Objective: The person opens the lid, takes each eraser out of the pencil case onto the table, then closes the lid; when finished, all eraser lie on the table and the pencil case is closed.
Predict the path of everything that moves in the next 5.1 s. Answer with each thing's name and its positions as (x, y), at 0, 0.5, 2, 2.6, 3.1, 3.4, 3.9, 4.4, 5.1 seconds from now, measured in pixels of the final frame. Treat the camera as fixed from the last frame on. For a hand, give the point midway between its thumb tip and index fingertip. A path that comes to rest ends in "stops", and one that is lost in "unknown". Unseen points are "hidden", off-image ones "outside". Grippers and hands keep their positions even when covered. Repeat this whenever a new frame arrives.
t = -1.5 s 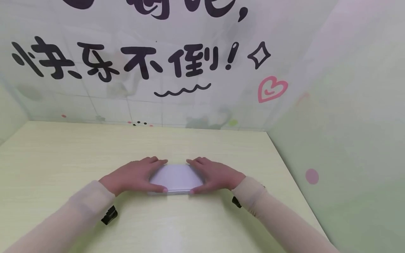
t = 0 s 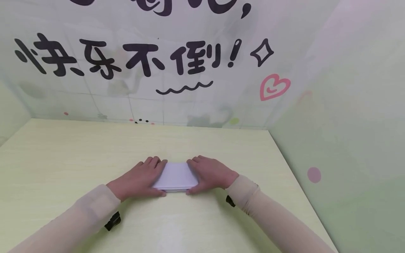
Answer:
lavender pencil case: (177, 176) (176, 176) (178, 176) (180, 175) (182, 167) stops
left hand: (166, 179) (166, 179) (166, 177) (157, 174) (155, 172) (154, 171) (158, 177) (159, 177) (162, 177)
right hand: (188, 179) (188, 179) (189, 178) (190, 171) (205, 145) (208, 141) (208, 149) stops

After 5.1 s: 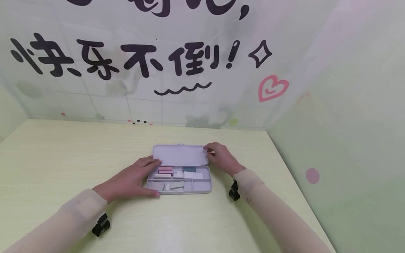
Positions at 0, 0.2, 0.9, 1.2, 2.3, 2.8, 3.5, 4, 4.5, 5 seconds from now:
small grey eraser: (177, 185) (177, 185) (176, 185) (175, 185) (186, 165) (212, 146) (220, 149) stops
right hand: (206, 153) (195, 158) (177, 185) (176, 186) (186, 167) (213, 148) (221, 150) (221, 150) (222, 148) (199, 162)

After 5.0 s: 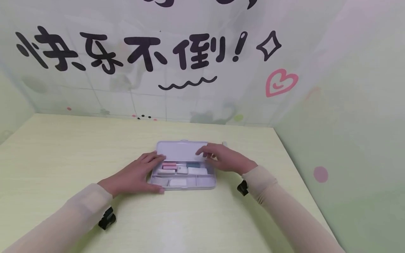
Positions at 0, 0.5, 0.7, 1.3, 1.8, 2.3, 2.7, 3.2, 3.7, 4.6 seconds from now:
long white eraser: (197, 171) (197, 171) (197, 171) (194, 171) (195, 171) (196, 170) (198, 164) (221, 143) (241, 145) (241, 147)
right hand: (203, 158) (198, 171) (199, 172) (198, 172) (200, 172) (200, 172) (199, 164) (223, 144) (243, 145) (244, 148)

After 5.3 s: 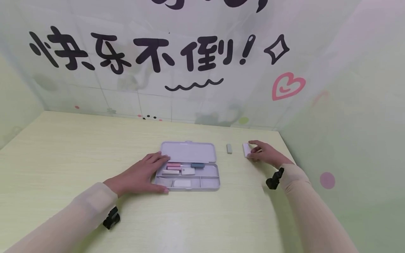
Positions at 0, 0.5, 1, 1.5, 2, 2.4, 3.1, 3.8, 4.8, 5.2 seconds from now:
dark blue eraser: (197, 165) (197, 165) (197, 165) (197, 165) (197, 165) (198, 158) (218, 148) (258, 149) (264, 153) (264, 152)
right hand: (250, 150) (234, 144) (202, 164) (198, 169) (199, 168) (201, 160) (222, 149) (261, 150) (268, 153) (268, 154)

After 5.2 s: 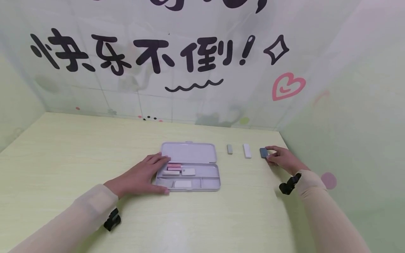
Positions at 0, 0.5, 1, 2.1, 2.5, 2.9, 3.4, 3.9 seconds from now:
right hand: (268, 154) (268, 155) (269, 154) (191, 170) stops

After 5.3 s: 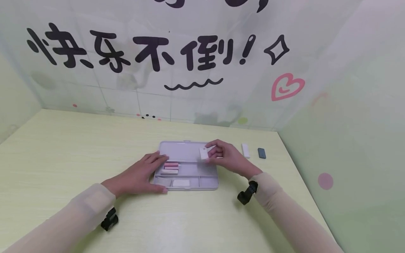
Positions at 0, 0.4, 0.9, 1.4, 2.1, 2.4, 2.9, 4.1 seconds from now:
short white eraser with a mark: (205, 153) (231, 148) (260, 148) (275, 153) stops
right hand: (206, 156) (233, 151) (262, 151) (278, 155) (280, 157) (281, 158) (281, 147) (170, 173)

